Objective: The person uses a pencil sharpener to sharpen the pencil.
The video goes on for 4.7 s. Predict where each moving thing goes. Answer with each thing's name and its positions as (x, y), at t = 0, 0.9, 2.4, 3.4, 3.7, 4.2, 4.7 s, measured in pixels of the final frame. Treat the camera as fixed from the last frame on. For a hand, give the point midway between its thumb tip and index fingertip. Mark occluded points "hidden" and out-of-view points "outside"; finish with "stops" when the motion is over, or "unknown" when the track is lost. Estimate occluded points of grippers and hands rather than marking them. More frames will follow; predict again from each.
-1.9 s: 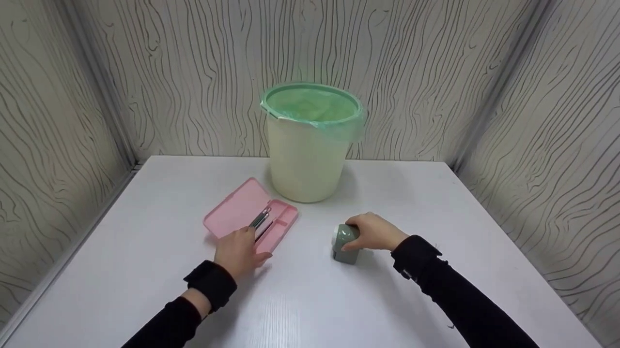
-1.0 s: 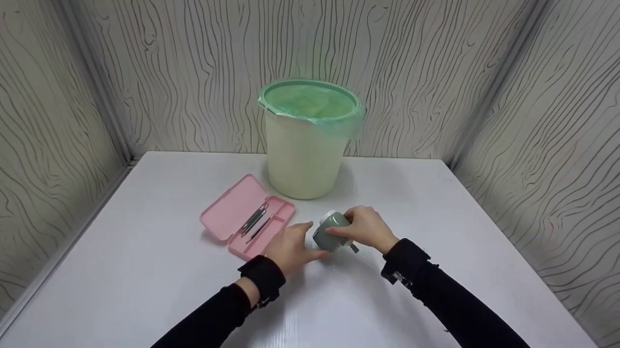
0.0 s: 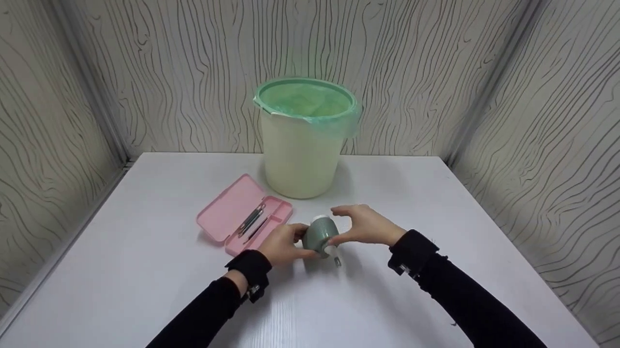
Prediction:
green pencil sharpener: (321, 236) (322, 247) (310, 247) stops
left hand: (324, 251) (320, 259) (316, 259) stops
right hand: (338, 235) (333, 254) (320, 258) (323, 268) stops

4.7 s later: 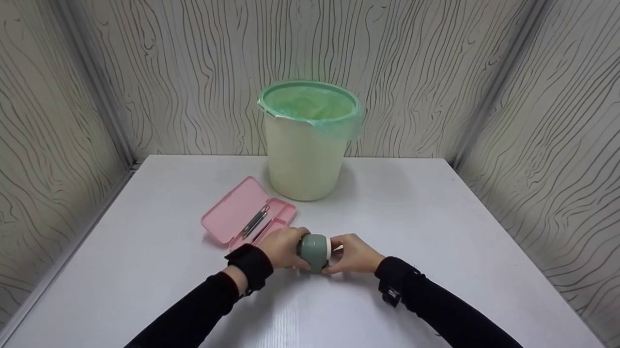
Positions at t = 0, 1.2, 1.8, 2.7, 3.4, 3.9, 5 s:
clear plastic shavings drawer: (325, 265) (347, 250) (361, 173) (353, 97) (328, 99) (322, 105) (338, 97)
right hand: (329, 272) (362, 259) (376, 185) (366, 108) (339, 99) (332, 104) (352, 104)

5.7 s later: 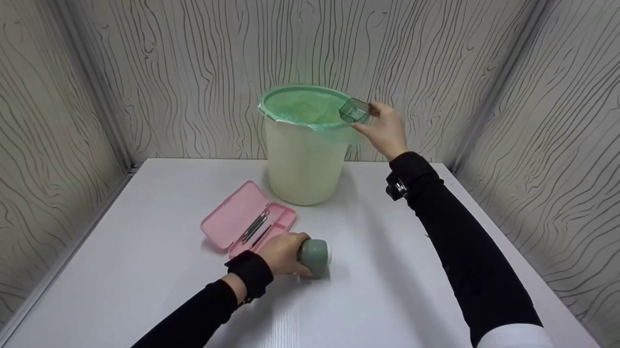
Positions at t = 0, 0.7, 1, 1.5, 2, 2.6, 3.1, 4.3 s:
clear plastic shavings drawer: (355, 111) (353, 187) (350, 230) (344, 264) (336, 265) (333, 265) (326, 271) hidden
right hand: (367, 125) (368, 200) (364, 239) (357, 271) (348, 273) (344, 272) (330, 274) (327, 270)

